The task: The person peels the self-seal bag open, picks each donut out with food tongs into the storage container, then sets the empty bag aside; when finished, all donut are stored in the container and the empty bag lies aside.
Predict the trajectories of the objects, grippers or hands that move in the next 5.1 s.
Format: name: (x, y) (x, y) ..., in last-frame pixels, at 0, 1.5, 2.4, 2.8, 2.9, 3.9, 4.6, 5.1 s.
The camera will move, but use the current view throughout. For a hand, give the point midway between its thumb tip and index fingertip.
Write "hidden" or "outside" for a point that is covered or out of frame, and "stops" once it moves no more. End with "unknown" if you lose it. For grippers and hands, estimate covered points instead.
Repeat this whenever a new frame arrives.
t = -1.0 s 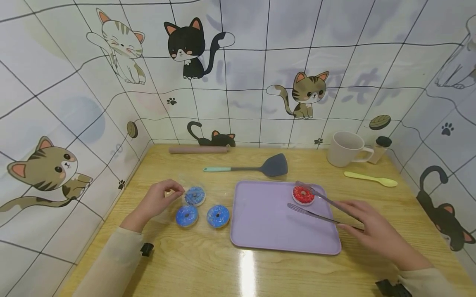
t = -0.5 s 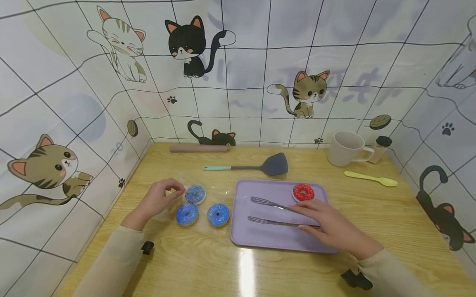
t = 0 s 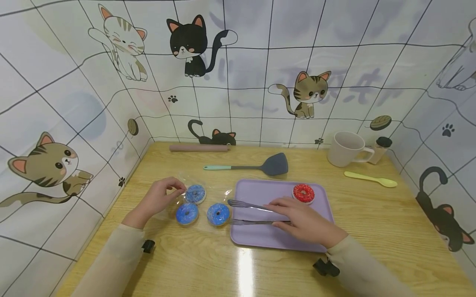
metal food tongs: (264, 214) (253, 214) (290, 212) (298, 208) (299, 208) (299, 210) (277, 218) (262, 216)
blue sprinkled donut: (218, 214) (220, 214) (255, 205) (263, 198) stops
right hand: (271, 218) (260, 216) (297, 215) (304, 210) (305, 209) (307, 212) (286, 222) (271, 219)

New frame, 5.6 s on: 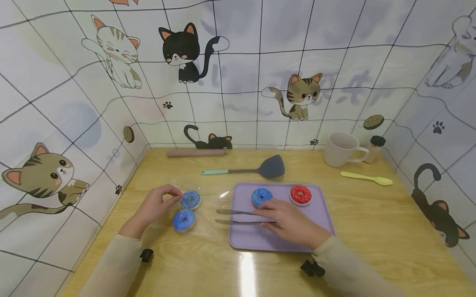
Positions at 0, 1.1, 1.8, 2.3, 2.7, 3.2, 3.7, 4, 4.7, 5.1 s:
metal food tongs: (250, 218) (218, 218) (219, 221) (241, 222) (262, 221) (295, 216) (319, 221) (338, 225) (352, 229) (353, 229)
bright blue sprinkled donut: (184, 220) (184, 220) (184, 224) (204, 221) (224, 218) (254, 209) (277, 214) (293, 218) (305, 221) (307, 221)
right hand: (258, 219) (228, 218) (228, 220) (250, 223) (274, 222) (305, 219) (333, 222) (351, 227) (364, 231) (364, 231)

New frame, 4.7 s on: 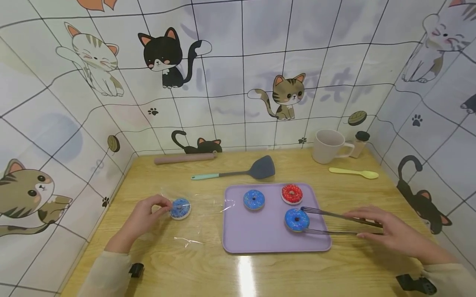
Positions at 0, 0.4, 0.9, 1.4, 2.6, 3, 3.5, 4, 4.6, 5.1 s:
metal food tongs: (342, 224) (343, 224) (335, 218) (285, 221) (223, 218) (217, 215) (215, 214) (217, 216) (219, 222) (240, 222)
blue-iced white donut with dark sprinkles: (180, 209) (180, 209) (180, 209) (180, 209) (180, 209) (180, 209) (180, 209) (183, 212) (185, 220) (205, 218)
right hand: (353, 226) (353, 225) (344, 221) (297, 224) (230, 220) (223, 215) (219, 214) (223, 217) (227, 223) (249, 223)

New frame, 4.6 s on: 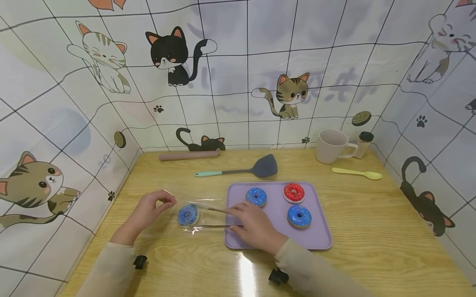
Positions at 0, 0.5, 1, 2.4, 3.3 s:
metal food tongs: (222, 219) (242, 219) (271, 224) (297, 231) (351, 203)
clear self-seal bag: (197, 213) (193, 213) (190, 214) (183, 217) (184, 216)
blue-iced white donut with dark sprinkles: (188, 215) (207, 214) (232, 218) (255, 225) (255, 225)
left hand: (177, 204) (173, 204) (171, 205) (165, 207) (167, 208)
right hand: (229, 219) (251, 220) (281, 226) (309, 232) (364, 211)

